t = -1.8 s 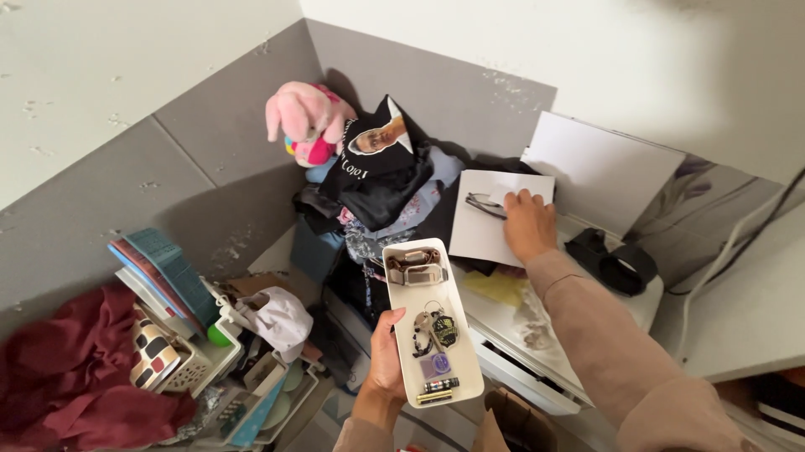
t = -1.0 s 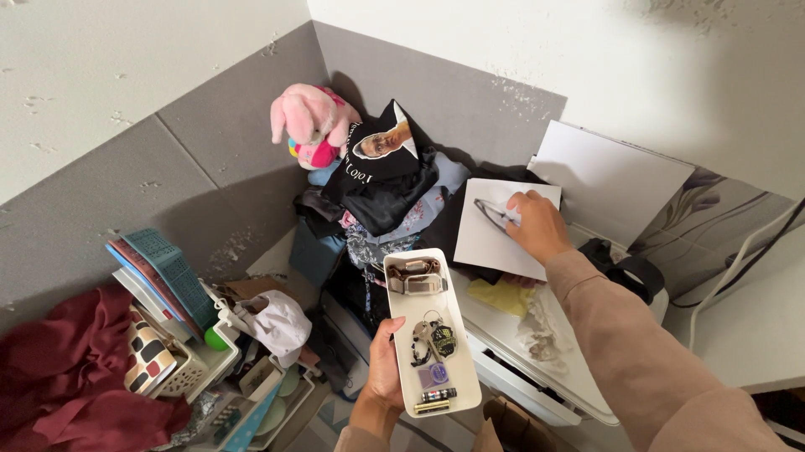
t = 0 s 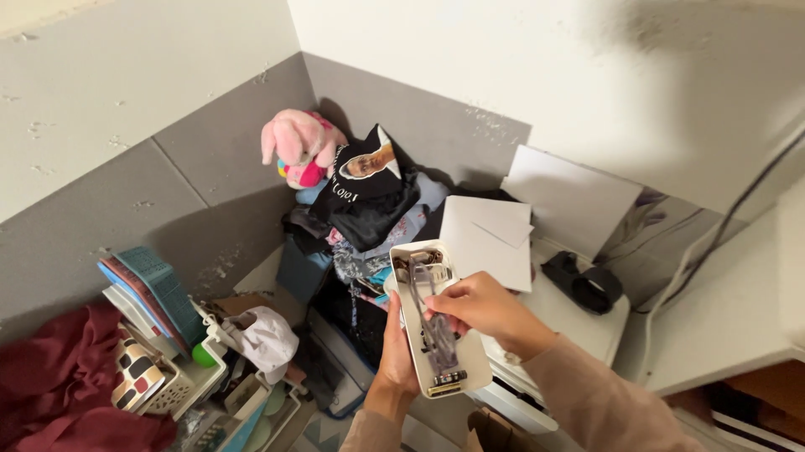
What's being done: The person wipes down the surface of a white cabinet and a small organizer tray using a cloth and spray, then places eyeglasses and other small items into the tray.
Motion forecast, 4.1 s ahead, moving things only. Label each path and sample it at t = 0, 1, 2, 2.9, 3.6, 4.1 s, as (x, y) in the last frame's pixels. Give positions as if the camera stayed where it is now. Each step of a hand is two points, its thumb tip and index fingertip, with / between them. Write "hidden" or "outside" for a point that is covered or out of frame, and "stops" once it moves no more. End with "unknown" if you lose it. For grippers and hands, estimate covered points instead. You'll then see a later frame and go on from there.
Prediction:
small white organizer tray: (439, 319) outside hidden hidden hidden hidden
eyeglasses: (431, 320) outside hidden hidden hidden hidden
left hand: (392, 292)/(439, 309) outside unknown
right hand: (430, 302)/(432, 319) outside unknown

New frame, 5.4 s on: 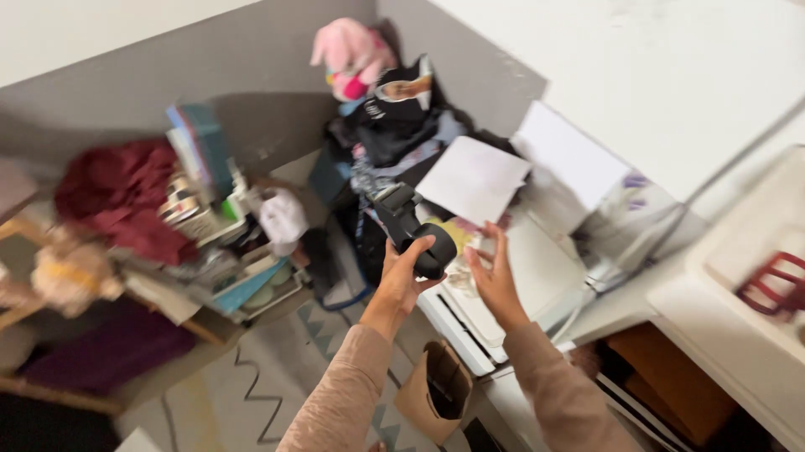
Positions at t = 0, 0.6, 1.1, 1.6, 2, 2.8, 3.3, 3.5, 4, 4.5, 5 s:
black tape dispenser: (416, 234) (228, 382) outside outside outside outside outside outside outside outside outside
crumpled white wipe: (473, 257) (382, 256) outside outside outside outside outside outside outside outside hidden
left hand: (430, 241)/(413, 225) (229, 395)/(227, 371) outside unknown
right hand: (467, 253)/(481, 223) (386, 263)/(390, 247) outside outside outside outside outside outside outside outside outside

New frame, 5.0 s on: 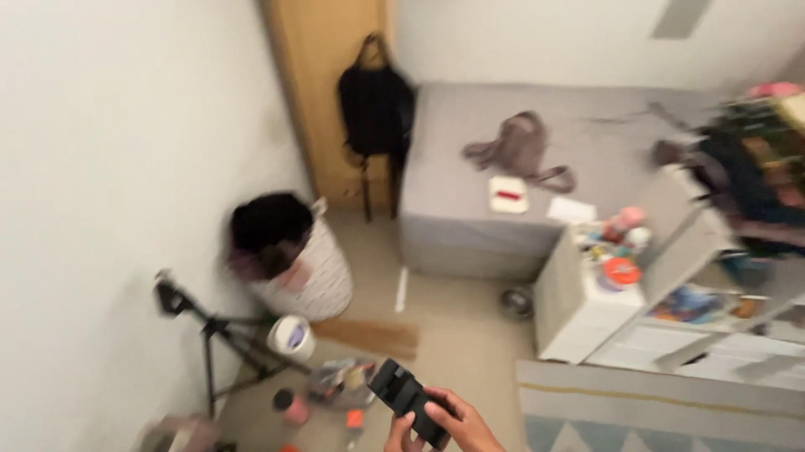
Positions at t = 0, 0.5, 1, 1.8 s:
black tape dispenser: (413, 402) (594, 375) (745, 405) outside
left hand: (402, 400)/(411, 383) (591, 384)/(601, 382) (743, 395)/(723, 385) (759, 279)/(768, 302)
right hand: (433, 409)/(427, 394) (606, 432)/(608, 390) (748, 445)/(744, 429) outside

